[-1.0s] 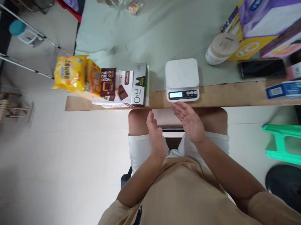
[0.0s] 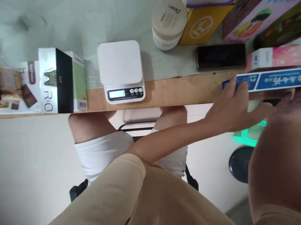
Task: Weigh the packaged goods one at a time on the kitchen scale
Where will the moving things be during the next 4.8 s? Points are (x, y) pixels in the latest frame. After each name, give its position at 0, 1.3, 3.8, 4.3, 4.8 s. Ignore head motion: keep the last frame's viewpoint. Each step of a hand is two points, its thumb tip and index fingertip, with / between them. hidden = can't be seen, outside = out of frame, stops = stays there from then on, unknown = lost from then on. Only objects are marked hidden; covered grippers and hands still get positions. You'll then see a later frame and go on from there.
blue toothpaste box: (267, 82) (93, 65) (107, 65) (113, 63) (5, 70)
left hand: (277, 105)/(256, 83) (63, 63)/(50, 47) (81, 79)/(75, 71) (88, 72)/(72, 54) outside
right hand: outside (165, 86)/(161, 72) (164, 72)/(166, 61) (148, 75)/(152, 58) (68, 5)/outside

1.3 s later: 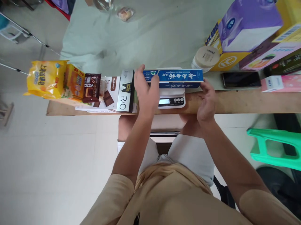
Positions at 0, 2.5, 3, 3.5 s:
blue toothpaste box: (173, 78) (174, 79) (174, 78) (144, 78)
left hand: (153, 77)/(147, 68) (155, 86)/(150, 82) (159, 83)/(149, 72) (146, 141)/(124, 107)
right hand: (209, 94)/(203, 85) (208, 85)/(211, 78) (194, 87)/(198, 76) (172, 50)/(171, 46)

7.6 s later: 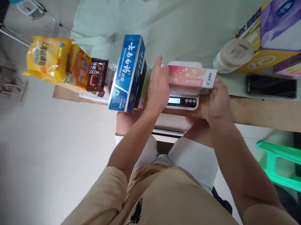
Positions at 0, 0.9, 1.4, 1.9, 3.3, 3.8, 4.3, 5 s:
pink and white box: (188, 77) (185, 74) (185, 74) (185, 74) (184, 71) (172, 79) (154, 85) (151, 87)
left hand: (163, 65)/(161, 55) (159, 112)/(152, 122) (163, 99)/(156, 108) (166, 100)/(160, 108) (167, 100)/(162, 108) (181, 96)/(177, 81) (155, 99)/(154, 84) (150, 115)/(156, 116)
right hand: (214, 78)/(202, 74) (231, 95)/(222, 105) unknown

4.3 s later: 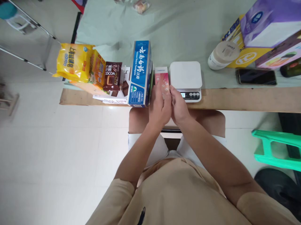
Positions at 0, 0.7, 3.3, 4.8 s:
left hand: (168, 91)/(163, 80) (161, 108)/(165, 110) (186, 75)/(183, 65) (193, 105)/(188, 113)
right hand: (169, 86)/(160, 83) (169, 102)/(163, 96) (217, 74)/(209, 70) (215, 81)/(207, 91)

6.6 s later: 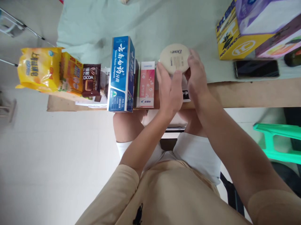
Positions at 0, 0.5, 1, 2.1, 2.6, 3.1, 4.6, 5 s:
cream Dove jar: (175, 61) (160, 64) (147, 67) stops
purple tissue pack: (266, 15) (266, 15) (266, 15) (276, 3) (240, 18) (180, 63) (178, 65) (178, 65)

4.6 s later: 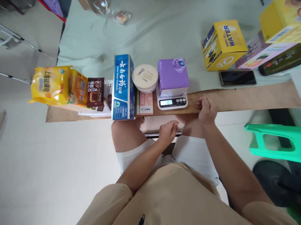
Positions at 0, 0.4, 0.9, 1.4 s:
purple tissue pack: (173, 77) (173, 77) (174, 75) (181, 63)
left hand: (175, 125)/(179, 126) (170, 129)/(174, 133) (183, 135)/(184, 138) (190, 145)/(187, 145)
right hand: (202, 99)/(197, 102) (174, 96)/(186, 79) (169, 90)/(177, 74) (179, 71)/(185, 49)

